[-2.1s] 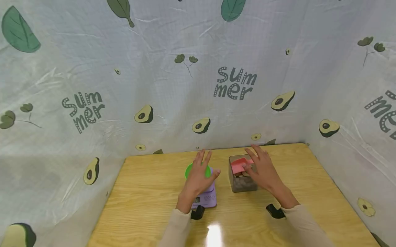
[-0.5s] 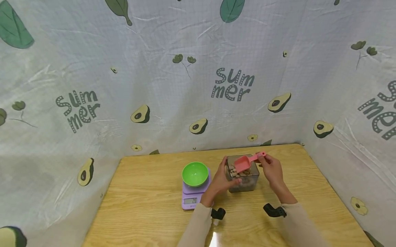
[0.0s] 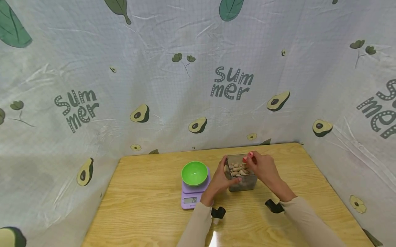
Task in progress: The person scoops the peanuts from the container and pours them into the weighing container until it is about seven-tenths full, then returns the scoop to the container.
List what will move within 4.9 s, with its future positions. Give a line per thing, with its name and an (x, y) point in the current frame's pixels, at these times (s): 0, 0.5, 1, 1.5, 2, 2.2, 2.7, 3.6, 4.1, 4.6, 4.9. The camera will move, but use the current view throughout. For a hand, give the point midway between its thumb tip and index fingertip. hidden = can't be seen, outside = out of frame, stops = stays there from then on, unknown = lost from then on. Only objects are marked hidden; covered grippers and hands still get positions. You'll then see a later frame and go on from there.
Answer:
pink plastic scoop: (248, 159) (249, 164) (248, 166) (247, 165) (246, 166) (247, 165) (245, 164) (244, 154) (229, 152) (213, 159) (207, 162)
scoopful of peanuts: hidden hidden hidden hidden hidden hidden (238, 169) (237, 157) (221, 156) (206, 163) (201, 167)
left hand: (231, 166) (230, 167) (230, 166) (230, 165) (231, 165) (231, 165) (230, 165) (218, 159) (196, 164) (187, 175) (188, 176)
right hand: (247, 158) (249, 159) (250, 160) (248, 159) (252, 158) (254, 157) (254, 156) (259, 149) (242, 147) (224, 151) (214, 152)

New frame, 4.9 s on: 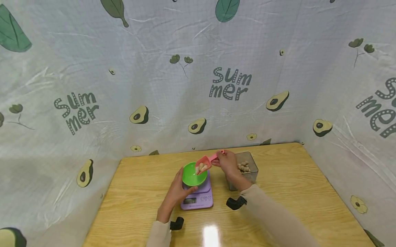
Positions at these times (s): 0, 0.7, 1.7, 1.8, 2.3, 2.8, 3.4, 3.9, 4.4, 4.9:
pink plastic scoop: (207, 163) (214, 157) (245, 158) (243, 160) (241, 161) (242, 162) (249, 161) (253, 159) (242, 157) (220, 158)
scoopful of peanuts: (200, 168) (192, 178) stops
scoopful of peanuts: hidden hidden hidden hidden hidden (234, 168) (240, 163) (244, 161) (233, 161) (212, 162)
left hand: (188, 177) (188, 174) (232, 164) (231, 164) unknown
right hand: (213, 153) (224, 150) (246, 153) (243, 153) (245, 153) (250, 154) (263, 156) (266, 154) (255, 151) (232, 151)

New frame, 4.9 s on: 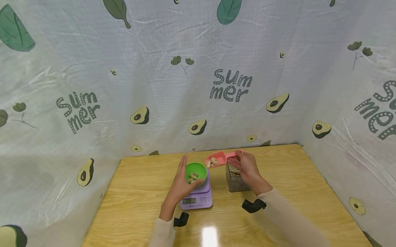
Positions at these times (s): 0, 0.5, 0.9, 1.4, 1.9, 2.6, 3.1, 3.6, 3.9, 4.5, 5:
pink plastic scoop: (220, 158) (206, 163) (201, 163) (228, 156) (248, 159) (244, 165) (243, 163) (242, 163) (239, 162) (239, 163) (243, 162)
scoopful of peanuts: (212, 162) (199, 168) hidden hidden hidden hidden hidden hidden hidden hidden hidden
left hand: (192, 167) (187, 175) (187, 175) (200, 166) (229, 166) stops
right hand: (232, 152) (213, 154) (200, 161) (240, 150) (252, 151) (242, 160) (247, 154) (247, 153) (243, 153) (244, 154) (256, 155)

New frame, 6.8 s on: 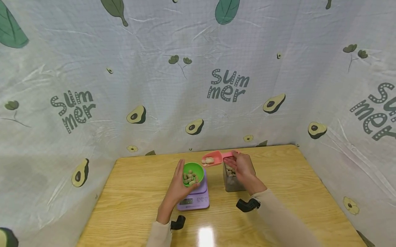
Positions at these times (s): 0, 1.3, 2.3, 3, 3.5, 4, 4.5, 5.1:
pink plastic scoop: (217, 158) (207, 162) (244, 161) (237, 163) (241, 166) (239, 164) (236, 166) (242, 164)
left hand: (189, 171) (183, 175) (224, 171) (227, 167) stops
right hand: (228, 152) (215, 155) (248, 152) (236, 159) (245, 158) (241, 156) (238, 159) (249, 156)

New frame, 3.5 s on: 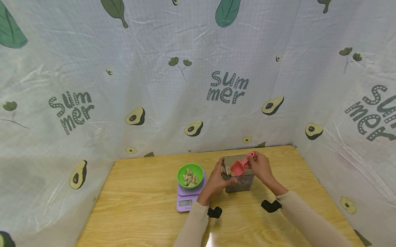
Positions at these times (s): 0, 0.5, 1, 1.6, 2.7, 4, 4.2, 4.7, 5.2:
pink plastic scoop: (240, 166) (237, 164) (235, 166) (241, 164) (242, 163) (233, 156) (229, 157) (216, 161) (204, 164)
scoopful of peanuts: hidden hidden hidden hidden (233, 167) (227, 160) (223, 162) (210, 166) (198, 169)
left hand: (227, 168) (226, 167) (225, 167) (225, 167) (224, 166) (206, 165) (199, 166) (186, 170) (183, 176)
right hand: (243, 158) (240, 156) (236, 159) (247, 156) (253, 157) (246, 150) (241, 151) (227, 154) (214, 156)

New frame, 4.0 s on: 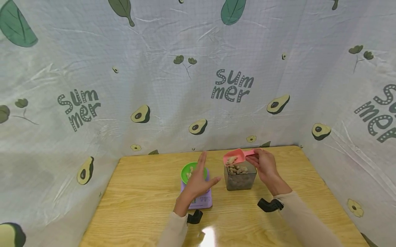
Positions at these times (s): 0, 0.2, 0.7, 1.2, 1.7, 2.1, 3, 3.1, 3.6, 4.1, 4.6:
pink plastic scoop: (238, 156) (234, 157) (221, 160) (209, 163) (204, 163) (204, 158) (248, 156) (249, 156) (243, 158) (238, 161) (239, 164)
scoopful of peanuts: (231, 160) (227, 161) (214, 165) (202, 168) (198, 170) hidden hidden hidden hidden hidden hidden
left hand: (210, 164) (203, 165) (190, 169) (187, 175) (186, 176) (186, 176) (217, 168) (222, 167) (229, 165) stops
right hand: (251, 150) (246, 150) (231, 154) (218, 155) (208, 155) (206, 154) (260, 151) (259, 150) (244, 152) (240, 154) (239, 156)

